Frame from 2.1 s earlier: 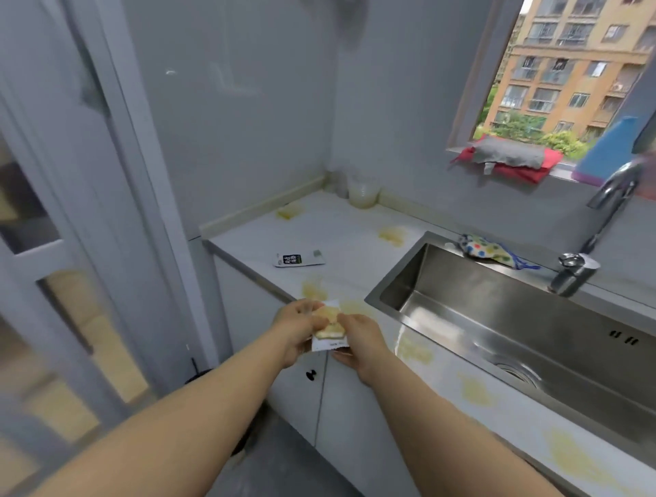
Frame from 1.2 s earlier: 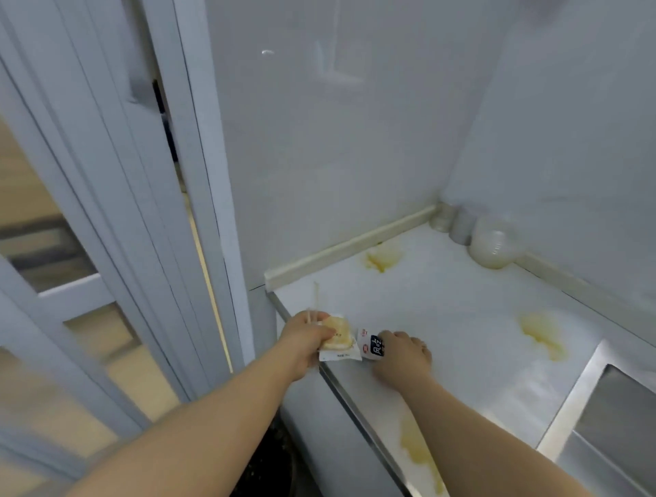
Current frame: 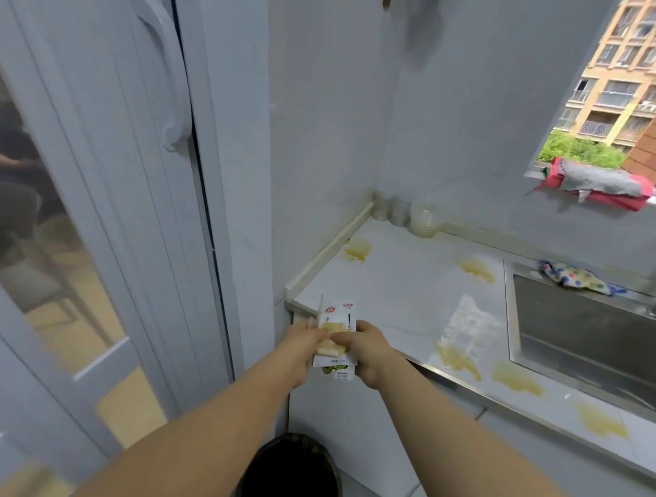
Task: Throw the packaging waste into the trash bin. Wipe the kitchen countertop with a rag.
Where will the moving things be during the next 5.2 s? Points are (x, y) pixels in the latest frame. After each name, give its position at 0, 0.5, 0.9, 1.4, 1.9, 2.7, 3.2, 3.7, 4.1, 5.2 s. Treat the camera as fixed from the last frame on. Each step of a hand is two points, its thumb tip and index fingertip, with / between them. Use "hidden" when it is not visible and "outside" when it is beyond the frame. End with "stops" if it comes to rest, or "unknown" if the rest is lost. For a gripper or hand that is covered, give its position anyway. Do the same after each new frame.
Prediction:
yellow and white snack wrapper with clear plastic: (332, 342) (335, 346) (337, 340) (345, 344) (324, 389) (295, 494) hidden hidden hidden hidden
black and white snack packet: (338, 348) (333, 361) (334, 360) (343, 362) (324, 410) hidden hidden hidden hidden hidden
left hand: (330, 333)/(334, 327) (330, 305)/(324, 302) (321, 310)/(338, 329) (330, 348)/(335, 345) (312, 399)/(312, 395) (285, 475)/outside (300, 464)/(296, 474) (353, 403)/(353, 408) (451, 349)/(449, 354) (603, 298)/(614, 300)
right hand: (330, 341)/(333, 328) (334, 342)/(325, 330) (330, 350)/(333, 330) (342, 342)/(347, 329) (330, 404)/(332, 407) (299, 478)/outside (316, 448)/(314, 461) (372, 403)/(367, 411) (471, 355)/(464, 356) outside

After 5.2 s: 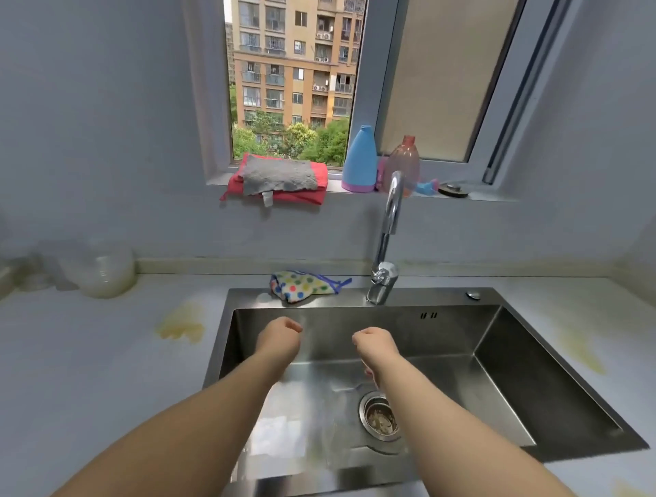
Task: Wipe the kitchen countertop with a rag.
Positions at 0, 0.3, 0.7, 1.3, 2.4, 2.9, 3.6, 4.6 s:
polka-dot rag with blue trim: (302, 285) (302, 285) (304, 286) (304, 297) (165, 330) (168, 356) (178, 338) (168, 317)
left hand: (289, 331)/(303, 326) (291, 301)/(288, 274) (291, 307)/(296, 285) (279, 291)/(288, 288) (142, 290)/(135, 275) (104, 355)/(100, 338) (102, 361)/(106, 333) (76, 363)/(70, 366)
right hand: (356, 341)/(347, 339) (328, 316)/(338, 298) (329, 318)/(330, 300) (328, 311)/(330, 287) (221, 280)/(222, 276) (125, 362)/(145, 339) (141, 333)/(167, 310) (141, 312)/(151, 292)

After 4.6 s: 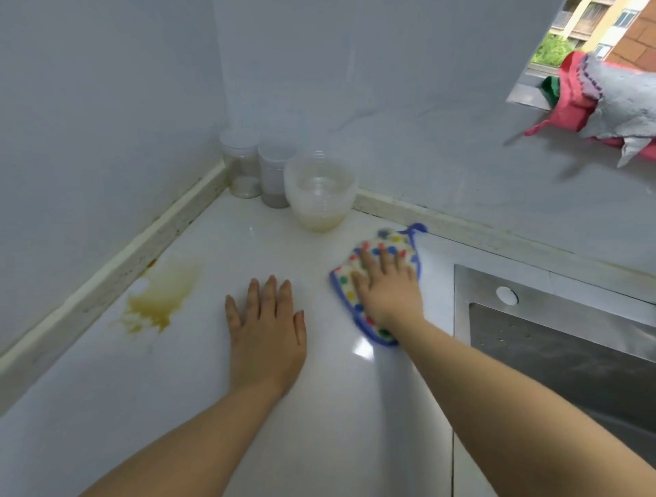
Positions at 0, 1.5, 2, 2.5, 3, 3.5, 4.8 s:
polka-dot rag with blue trim: (377, 281) (235, 369) (159, 347) (163, 297) (175, 278) (226, 297) outside
left hand: (296, 320)/(280, 311) (112, 448)/(111, 339) (98, 420)/(92, 387) (92, 418)/(84, 382) (96, 425)/(83, 382) (52, 435)/(76, 353) (60, 456)/(78, 447)
right hand: (358, 269)/(365, 243) (192, 400)/(217, 371) (104, 370)/(131, 309) (126, 304)/(146, 256) (125, 285)/(165, 238) (186, 298)/(213, 260) outside/(208, 433)

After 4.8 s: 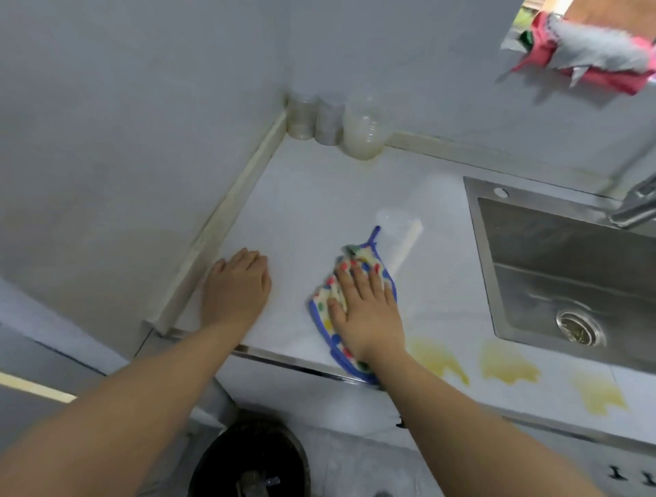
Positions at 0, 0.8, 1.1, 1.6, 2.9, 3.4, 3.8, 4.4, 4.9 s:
polka-dot rag with blue trim: (354, 309) (423, 348) (494, 369) (537, 379) (654, 382) outside outside outside (612, 384)
left hand: (261, 278)/(256, 286) (327, 292)/(298, 257) (357, 304)/(355, 272) (444, 335)/(441, 299) (587, 349)/(580, 313) outside (634, 294)/outside outside (597, 366)/(586, 352)
right hand: (333, 294)/(343, 263) (392, 334)/(412, 300) (472, 346)/(504, 323) (512, 355)/(539, 333) outside/(640, 339) outside outside outside outside

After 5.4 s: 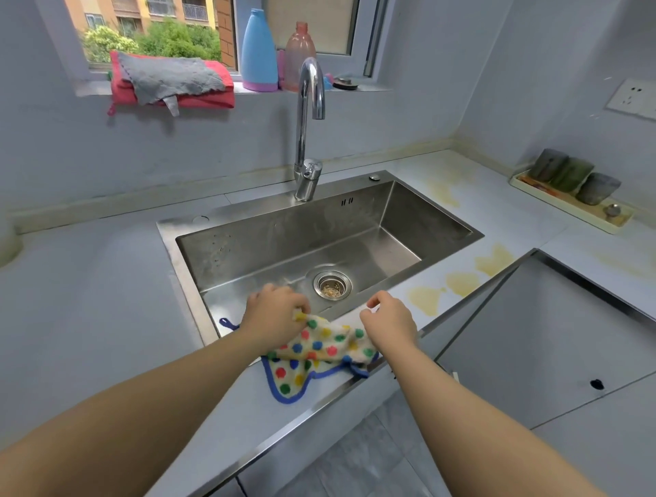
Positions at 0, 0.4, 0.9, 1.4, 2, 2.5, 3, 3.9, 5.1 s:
polka-dot rag with blue trim: (313, 350) (331, 343) (384, 331) (411, 314) (429, 296) (458, 278) (474, 270) (497, 254) (455, 212)
left hand: (303, 316)/(307, 308) (359, 339)/(334, 302) (424, 342)/(396, 300) (448, 313)/(416, 282) (464, 290)/(431, 267) (498, 277)/(463, 256) (510, 272)/(478, 250) (523, 256)/(502, 237) (475, 204)/(445, 191)
right hand: (369, 309)/(367, 305) (416, 325)/(412, 315) (463, 324)/(454, 316) (497, 324)/(485, 317) (502, 305)/(491, 300) (510, 278)/(501, 273) (529, 265)/(521, 262) (557, 259)/(545, 255) (498, 200)/(499, 195)

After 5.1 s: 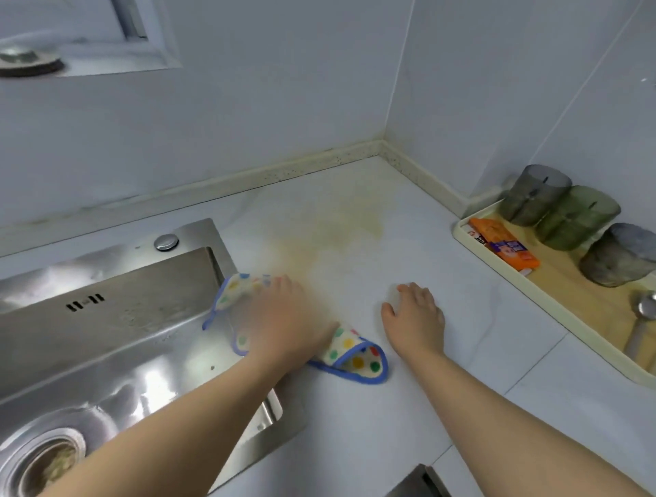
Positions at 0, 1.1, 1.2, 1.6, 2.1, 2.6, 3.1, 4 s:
polka-dot rag with blue trim: (292, 328) (316, 298) (306, 289) (292, 277) (296, 256) (319, 254) (317, 246) (333, 244)
left hand: (332, 312)/(291, 272) (362, 292)/(317, 260) (346, 275)/(304, 253) (329, 263)/(277, 237) (330, 246)/(286, 217) (349, 249)/(312, 216) (352, 236)/(318, 210) (353, 222)/(339, 206)
right hand: (390, 298)/(403, 279) (385, 314)/(392, 312) (379, 319)/(393, 323) (395, 250)/(415, 231) (395, 250)/(417, 231) (396, 249)/(417, 231) (396, 248)/(416, 230) (418, 254)/(413, 258)

